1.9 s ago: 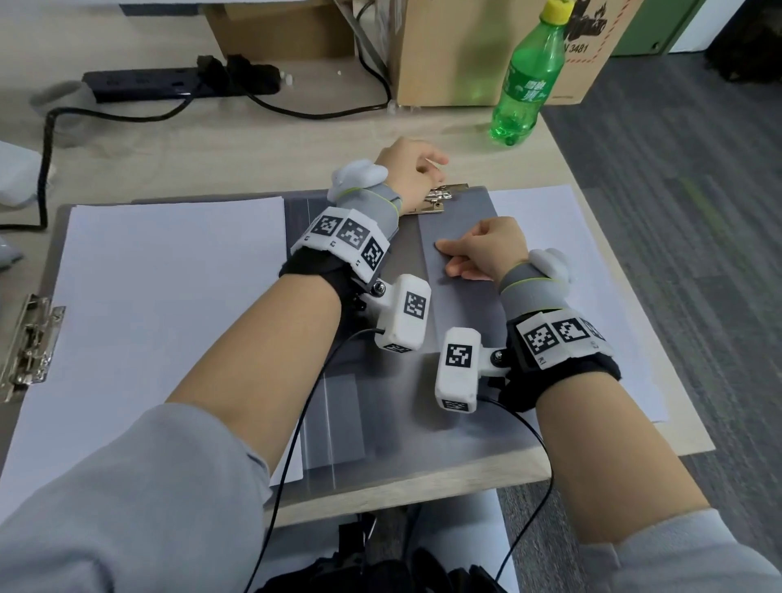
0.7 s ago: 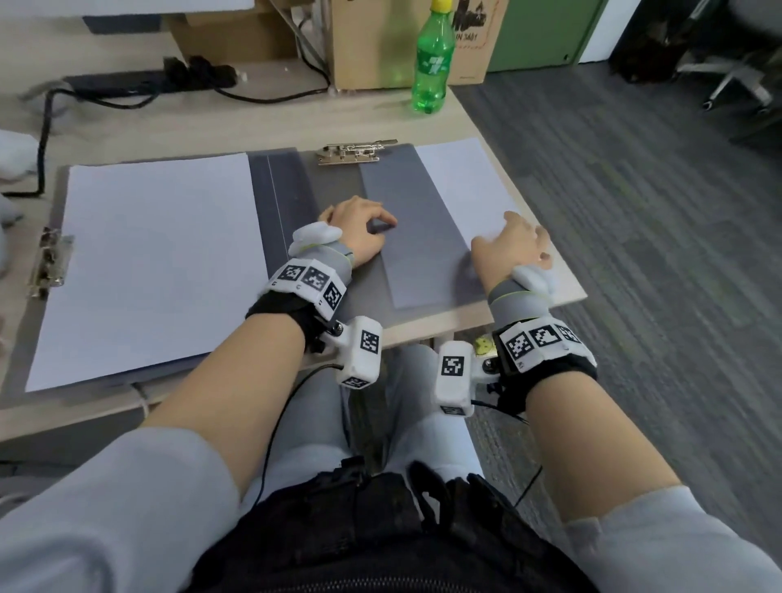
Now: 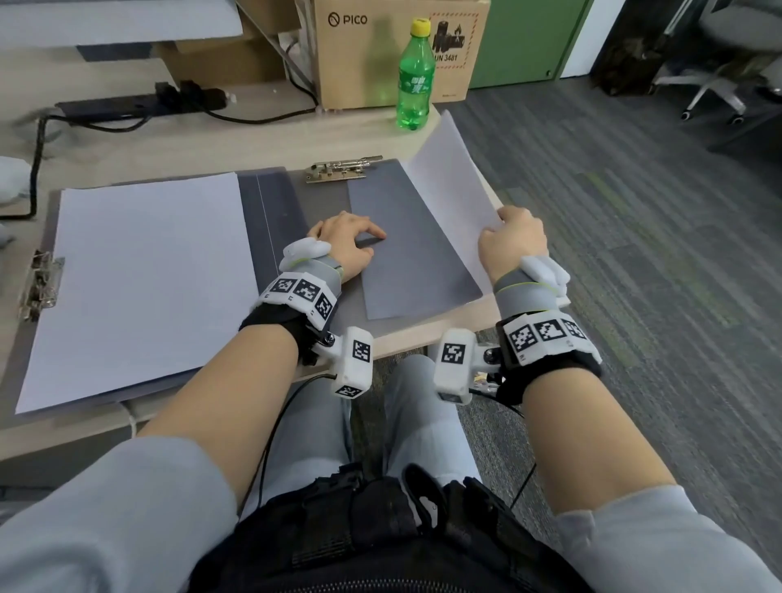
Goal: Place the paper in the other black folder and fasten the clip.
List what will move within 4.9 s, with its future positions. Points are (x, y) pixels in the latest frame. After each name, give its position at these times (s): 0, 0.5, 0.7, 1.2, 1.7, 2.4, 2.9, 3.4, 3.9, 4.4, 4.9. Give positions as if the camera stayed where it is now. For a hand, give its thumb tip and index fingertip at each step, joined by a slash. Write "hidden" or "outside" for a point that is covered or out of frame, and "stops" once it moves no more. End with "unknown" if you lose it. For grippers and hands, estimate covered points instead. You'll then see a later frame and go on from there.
white paper sheets: (446, 208) (405, 107) (384, 97) (375, 102) (386, 91) (365, 263) (365, 252) (366, 254) (363, 253) (368, 257) (364, 262)
left hand: (366, 248)/(383, 233) (365, 248)/(381, 228) (342, 176)/(349, 182) (288, 128)/(287, 116) (271, 115)/(283, 150) (273, 209)/(283, 196) (281, 207)/(289, 205) (283, 212)/(286, 216) (277, 208)/(275, 215) (282, 202)/(309, 182) (305, 201)/(311, 187)
right hand: (496, 239)/(488, 238) (498, 151)/(473, 137) (488, 128)/(462, 122) (428, 169)/(426, 139) (454, 139)/(453, 129) (431, 220)/(418, 196) (429, 207)/(418, 190) (406, 209)/(407, 211) (400, 215)/(417, 209) (382, 200)/(387, 186) (337, 177)/(351, 165)

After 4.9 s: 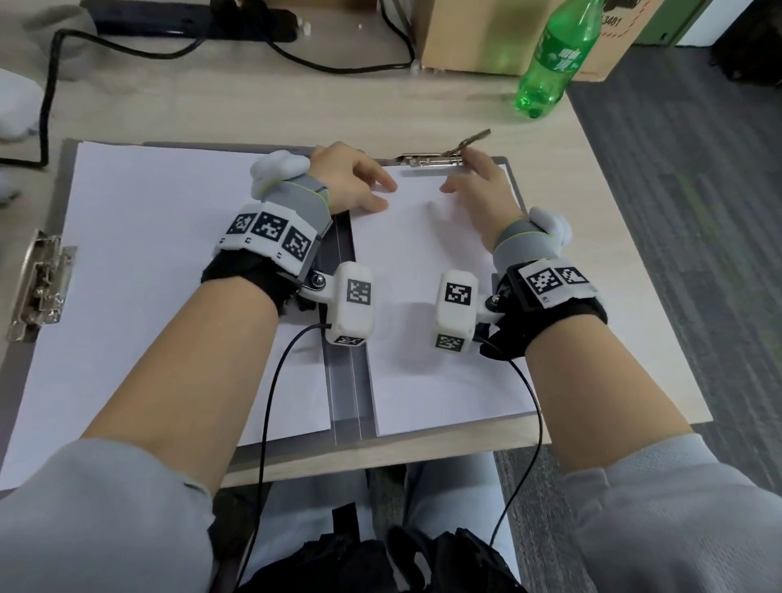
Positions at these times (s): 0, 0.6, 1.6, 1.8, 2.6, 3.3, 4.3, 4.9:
white paper sheets: (437, 287) (430, 306) (431, 299) (444, 297) (464, 390) (464, 390) (464, 390) hidden
dark gray clip folder: (342, 281) (342, 281) (342, 281) (342, 281) (342, 281) (323, 267) (483, 216) (464, 270)
left hand: (386, 204)/(395, 185) (391, 202)/(401, 182) (395, 208)/(403, 186) (390, 205)/(400, 186) (333, 274)/(337, 254) outside (442, 302)/(461, 220) (415, 308)/(416, 251)
right hand: (438, 186)/(450, 162) (400, 119)/(401, 145) (393, 154)/(427, 138) (413, 161)/(447, 139) (350, 276)/(361, 247) (190, 344)/(236, 280) outside/(532, 213) (618, 359)/(612, 333)

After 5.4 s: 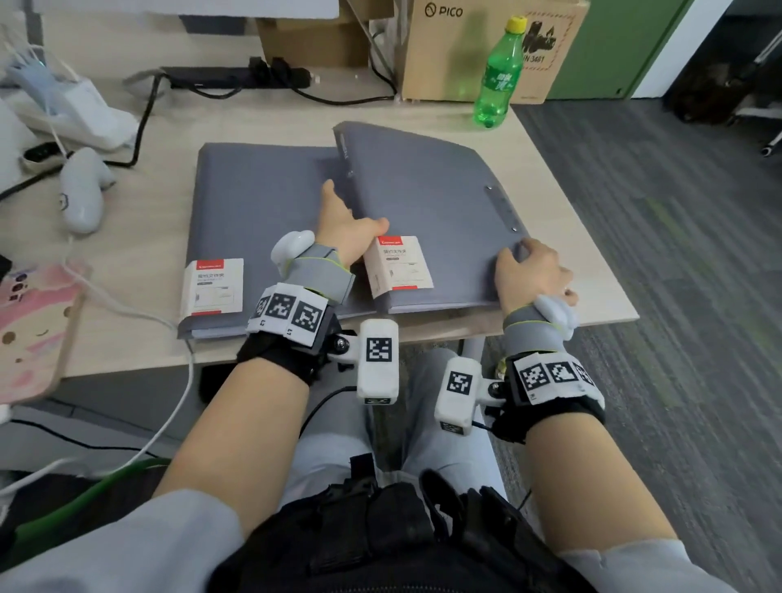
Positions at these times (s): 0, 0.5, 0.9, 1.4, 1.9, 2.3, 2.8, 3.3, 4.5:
dark gray clip folder: (428, 220) (313, 191) (291, 221) (304, 226) (312, 207) (310, 66) (318, 74) (325, 75) (317, 204)
left hand: (393, 225)/(330, 185) (233, 192)/(176, 151) (204, 233)/(183, 208) (231, 213)/(198, 230) (247, 181)/(228, 199) (211, 73)/(178, 62) (228, 123)/(194, 90) (241, 139)/(210, 121) (243, 189)/(207, 181)
right hand: (512, 258)/(512, 250) (395, 222)/(425, 206) (348, 224)/(377, 209) (358, 219)/(372, 230) (356, 192)/(387, 210) (377, 79)/(409, 110) (375, 112)/(398, 111) (364, 148)/(396, 147) (356, 203)/(389, 183)

